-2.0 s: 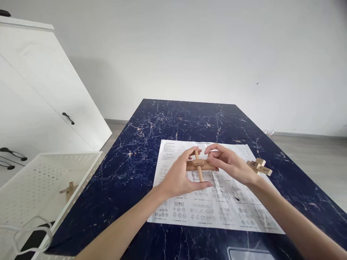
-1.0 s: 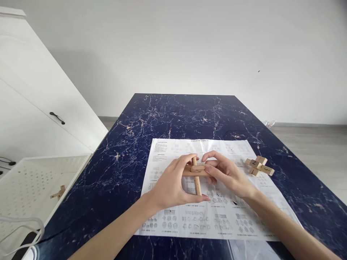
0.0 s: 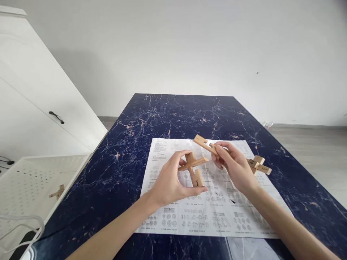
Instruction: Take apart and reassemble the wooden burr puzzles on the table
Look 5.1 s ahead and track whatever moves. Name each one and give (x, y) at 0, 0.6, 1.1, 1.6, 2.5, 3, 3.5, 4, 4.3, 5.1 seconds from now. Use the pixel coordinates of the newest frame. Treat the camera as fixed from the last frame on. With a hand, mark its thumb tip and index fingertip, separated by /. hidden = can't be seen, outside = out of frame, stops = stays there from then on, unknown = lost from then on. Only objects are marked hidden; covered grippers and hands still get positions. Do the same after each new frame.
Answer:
flat wooden slat with central slot: (207, 146) hidden hidden hidden (192, 165) (192, 165) (192, 165) (196, 167) (195, 169) (179, 161)
flat slotted wooden slat marked 3: (194, 170) (194, 171) (192, 171) (187, 169) (167, 147) (192, 176) (191, 180) (189, 177) (188, 176) (176, 169)
flat wooden slat with side notch: (193, 164) (193, 165) (195, 164) (192, 169) (198, 169) (200, 153) (196, 155) (194, 157) (192, 160) (176, 152)
left hand: (209, 193)/(192, 154) (207, 191)/(193, 154) (200, 186)/(194, 153) (201, 176)/(192, 156) (172, 146)/(176, 153) (198, 177)/(189, 180) (200, 181)/(189, 180) (196, 176)/(187, 158) (193, 173)/(186, 157) (191, 174)/(195, 161)
right hand: (217, 147)/(213, 149) (202, 161)/(200, 162) (194, 180)/(198, 185) (195, 178)/(204, 187) (205, 174)/(219, 185) (205, 155)/(208, 163) (205, 157)/(202, 158) (205, 159)/(199, 158) (205, 160)/(197, 161) (204, 160)/(199, 160)

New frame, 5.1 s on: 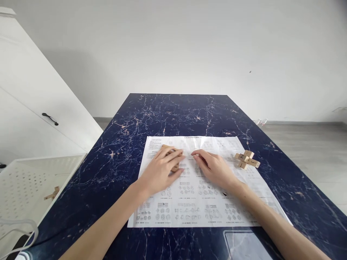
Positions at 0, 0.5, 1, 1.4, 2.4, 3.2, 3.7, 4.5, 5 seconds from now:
flat wooden slat with central slot: (171, 157) (158, 151) (149, 146) stops
flat slotted wooden slat marked 3: (170, 165) (158, 159) (146, 152) stops
flat wooden slat with side notch: (169, 149) (145, 140) (150, 140) stops
notched square wooden bar: (246, 160) (246, 160) (246, 160) (246, 160) hidden (219, 166) (210, 182) (188, 160) (185, 162)
notched wooden bar marked 5: (240, 157) (240, 157) (240, 157) (240, 157) hidden (215, 168) (205, 185) (183, 160) (181, 160)
notched wooden bar with numbered end: (253, 162) (253, 162) (253, 162) (253, 162) hidden (223, 172) (215, 188) (194, 156) (193, 159)
left hand: (184, 170)/(188, 157) (162, 151)/(165, 145) (179, 169)/(183, 170) (181, 170)/(184, 171) (181, 171)/(183, 172) (182, 172)/(186, 173) (214, 196)/(205, 167) (197, 172)/(188, 145) (192, 170)/(189, 147)
right hand: (196, 157)/(192, 157) (196, 158)/(192, 158) (195, 158)/(191, 157) (201, 154)/(196, 153) (230, 143)/(227, 140) (230, 141)/(228, 142) (224, 148)/(221, 159) (202, 155)/(198, 151) (194, 163)/(193, 160)

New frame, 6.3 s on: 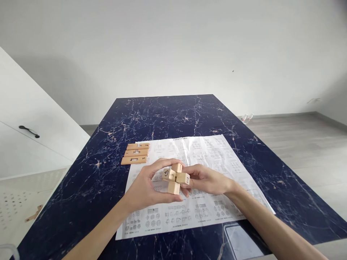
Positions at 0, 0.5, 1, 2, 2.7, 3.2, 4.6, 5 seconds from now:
notched square wooden bar: (175, 179) (174, 173) (177, 184) (178, 166) (174, 170) stops
notched wooden bar marked 5: (170, 175) (167, 169) (171, 177) (174, 162) (168, 165) stops
notched wooden bar with numbered end: (183, 178) (181, 169) (185, 182) (182, 173) (181, 166) (183, 169) (182, 168) (182, 166)
left hand: (183, 202)/(183, 165) (182, 189)/(177, 157) (185, 210)/(186, 168) (181, 180)/(177, 153) (181, 185)/(175, 158) (186, 187)/(176, 161) (184, 189)/(176, 160) (183, 185)/(176, 160)
right hand: (182, 186)/(180, 192) (177, 183)/(178, 188) (185, 196)/(185, 206) (177, 174)/(176, 174) (181, 173)/(181, 175) (180, 176)/(180, 183) (178, 176)/(179, 187) (181, 172)/(184, 186)

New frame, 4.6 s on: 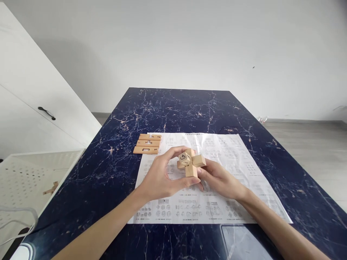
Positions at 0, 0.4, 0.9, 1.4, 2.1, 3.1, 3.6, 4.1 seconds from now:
notched square wooden bar: (191, 164) (192, 163) (194, 167) (198, 171) stops
notched wooden bar marked 5: (184, 160) (184, 158) (185, 162) (188, 169) (187, 169) (184, 166) (187, 170) (187, 169)
notched wooden bar with numbered end: (198, 161) (199, 159) (203, 164) (209, 172) (209, 171) (204, 166) (207, 170) (210, 170)
left hand: (200, 183)/(192, 153) (200, 178)/(193, 152) (205, 190)/(198, 152) (209, 199)/(201, 153) (211, 201)/(199, 154) (207, 193)/(193, 152) (210, 197)/(195, 155) (210, 197)/(195, 152)
right hand: (193, 169)/(192, 180) (199, 165)/(198, 179) (197, 169)/(200, 189) (196, 172)/(198, 188) (194, 174)/(192, 182) (196, 169)/(197, 185) stops

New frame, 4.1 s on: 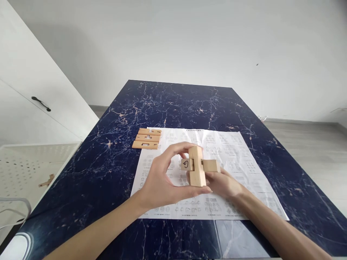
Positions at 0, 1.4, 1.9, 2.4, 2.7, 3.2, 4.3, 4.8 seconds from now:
notched square wooden bar: (197, 166) (175, 154) hidden hidden hidden hidden (174, 152) (174, 152)
notched wooden bar marked 5: (187, 165) (194, 156) (191, 159) (190, 158) (190, 158) (182, 166) (189, 150) (187, 150)
notched wooden bar with numbered end: (210, 166) (186, 153) (184, 155) (183, 154) (183, 154) (179, 154) (163, 148) (166, 154)
left hand: (211, 194)/(197, 148) (187, 159)/(189, 142) (193, 161)/(189, 158) (191, 159)/(185, 158) (189, 158)/(184, 161) (186, 155)/(181, 162) (175, 145)/(169, 145) (169, 147)/(163, 148)
right hand: (196, 168)/(197, 182) (196, 152)/(205, 169) (193, 155)/(203, 170) (193, 154)/(204, 169) (192, 155)/(203, 170) (187, 163)/(195, 175) (195, 156)/(193, 155) (193, 156)/(190, 149)

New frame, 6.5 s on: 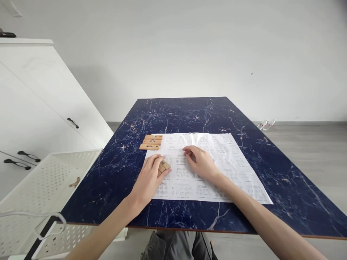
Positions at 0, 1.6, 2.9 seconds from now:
notched square wooden bar: (162, 167) (145, 158) (145, 158)
notched wooden bar marked 5: (165, 165) (147, 153) (147, 153)
notched wooden bar with numbered end: (158, 173) (143, 163) (143, 163)
left hand: (167, 168)/(165, 157) (138, 134)/(137, 134) (146, 138)/(147, 135)

